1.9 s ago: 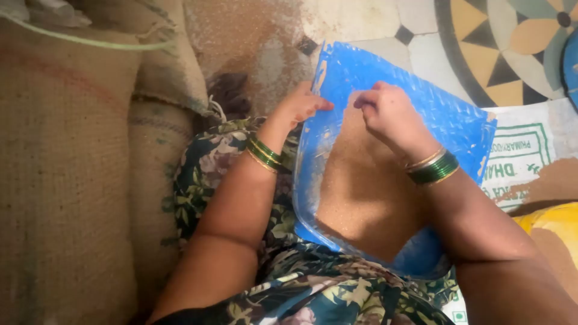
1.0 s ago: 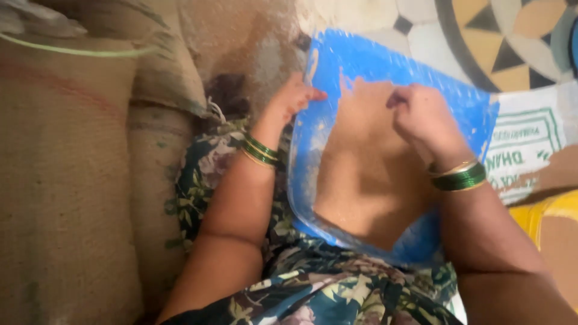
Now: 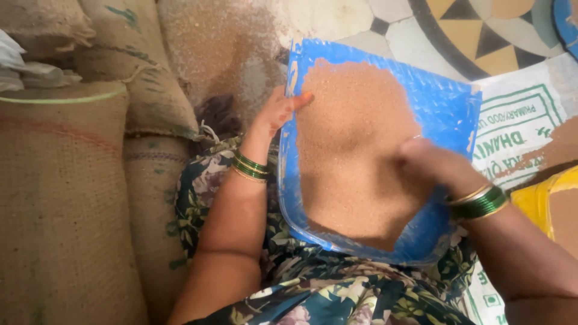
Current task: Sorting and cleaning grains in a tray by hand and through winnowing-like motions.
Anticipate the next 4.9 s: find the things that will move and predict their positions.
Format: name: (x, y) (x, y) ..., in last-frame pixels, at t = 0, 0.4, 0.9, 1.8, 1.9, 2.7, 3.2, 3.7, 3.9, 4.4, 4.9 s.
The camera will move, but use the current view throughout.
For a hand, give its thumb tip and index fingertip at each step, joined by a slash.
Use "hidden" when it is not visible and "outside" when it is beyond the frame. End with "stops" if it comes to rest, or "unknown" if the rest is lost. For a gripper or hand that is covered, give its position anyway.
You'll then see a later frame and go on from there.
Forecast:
left hand: (308, 97)/(311, 92) (308, 98)/(310, 94) (308, 100)/(311, 94) (307, 99)/(308, 96) (305, 97)/(299, 92) (305, 100)/(307, 92) (305, 100)/(306, 93) (306, 98)/(308, 94) (305, 97)/(302, 95) (313, 94)/(312, 87) (308, 96)/(305, 93)
right hand: (405, 162)/(397, 163) (341, 89)/(333, 85) (348, 35)/(357, 19) (383, 40)/(401, 7) (395, 56)/(396, 43) (401, 78)/(396, 56) (415, 71)/(410, 45) (422, 112)/(417, 97) (367, 126)/(361, 130) (339, 225)/(314, 211) (377, 233)/(360, 241)

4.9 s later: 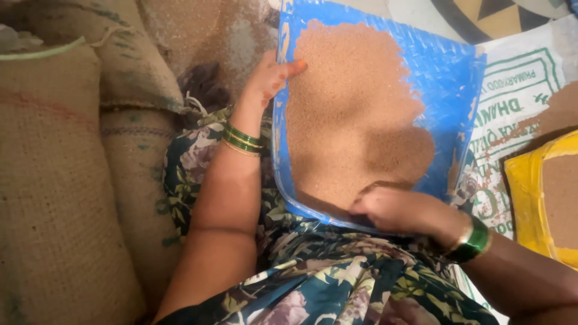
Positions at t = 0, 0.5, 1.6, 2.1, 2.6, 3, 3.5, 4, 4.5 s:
right hand: (373, 209)/(355, 217) (416, 179)/(413, 182) (389, 141)/(380, 145) (355, 122)/(330, 110) (332, 72)/(332, 72) (358, 62)/(349, 75) (348, 46)/(338, 42) (351, 66)/(338, 59) (321, 122)/(314, 81)

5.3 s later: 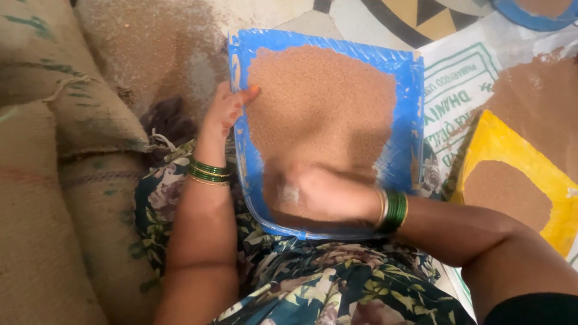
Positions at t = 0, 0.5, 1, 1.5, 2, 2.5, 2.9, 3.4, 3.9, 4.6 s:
right hand: (306, 190)/(289, 181) (336, 215)/(327, 215) (311, 210)/(299, 206) (346, 151)/(340, 152) (288, 119)/(282, 112) (320, 92)/(307, 103) (321, 113)/(317, 103) (297, 142)/(288, 129) (330, 96)/(319, 108) (348, 93)/(345, 87)

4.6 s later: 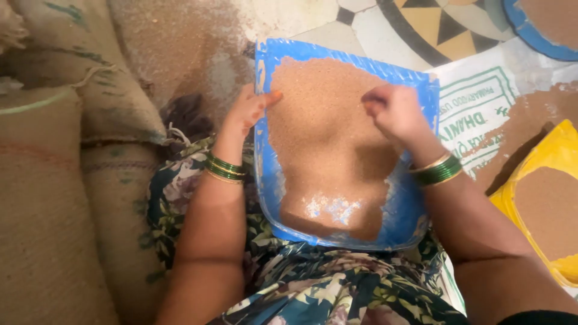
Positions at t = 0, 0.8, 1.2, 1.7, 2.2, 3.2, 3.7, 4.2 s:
blue plastic winnowing tray with grain: (344, 146) (344, 148) (349, 150) (348, 150) (349, 151) (353, 140) stops
left hand: (279, 95)/(280, 90) (280, 96)/(282, 89) (282, 95)/(279, 90) (282, 96)/(284, 88) (281, 97)/(283, 88) (280, 75)/(287, 83) (287, 85)/(286, 84) (286, 85)/(287, 83)
right hand: (370, 102)/(368, 96) (400, 84)/(390, 92) (363, 75)/(362, 54) (318, 64)/(305, 45) (299, 63)/(284, 60) (294, 143)/(284, 132) (301, 203)/(295, 201) (334, 204)/(320, 200)

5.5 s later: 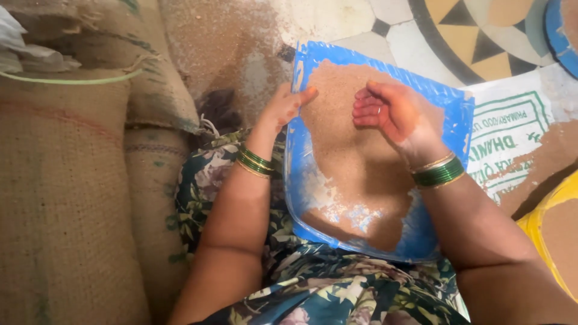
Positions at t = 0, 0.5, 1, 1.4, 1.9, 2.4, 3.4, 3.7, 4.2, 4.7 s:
blue plastic winnowing tray with grain: (374, 153) (376, 148) (377, 147) (374, 151) (371, 167) (393, 64) (357, 34) (350, 60) (347, 85) (341, 81)
left hand: (316, 90)/(319, 91) (317, 89)/(319, 88) (316, 91)/(311, 93) (312, 92)/(315, 90) (300, 152)/(300, 132) (301, 77)/(297, 57) (276, 69)/(271, 60) (286, 84)/(284, 78) (285, 104)/(287, 99) (278, 100)/(280, 96)
right hand: (373, 85)/(363, 97) (387, 128)/(374, 112) (363, 127)/(360, 115) (455, 127)/(511, 110) (463, 156)/(462, 146) (471, 112)/(465, 94) (414, 77)/(420, 66) (408, 91)/(406, 86) (402, 102)/(401, 97) (395, 102)/(391, 98)

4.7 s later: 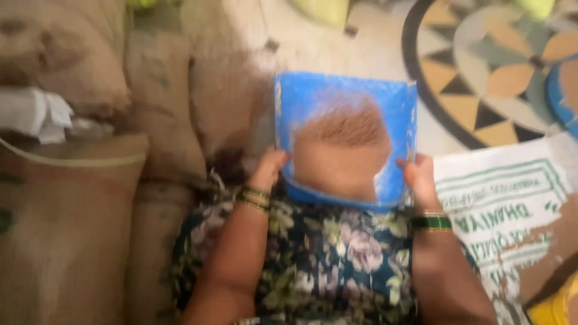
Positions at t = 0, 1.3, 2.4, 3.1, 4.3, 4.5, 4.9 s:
blue plastic winnowing tray with grain: (346, 140) (353, 124) (348, 126) (372, 95) (366, 102) (347, 147) (357, 122)
left hand: (287, 155)/(290, 152) (291, 149)/(289, 144) (289, 147)/(290, 144) (295, 131)/(293, 122) (295, 134)/(294, 126) (289, 156)/(290, 154) (294, 145)/(295, 138)
right hand: (398, 161)/(395, 157) (407, 152)/(406, 146) (401, 152)/(402, 148) (421, 140)/(424, 128) (420, 142)/(424, 132) (396, 164)/(394, 160) (411, 149)/(415, 137)

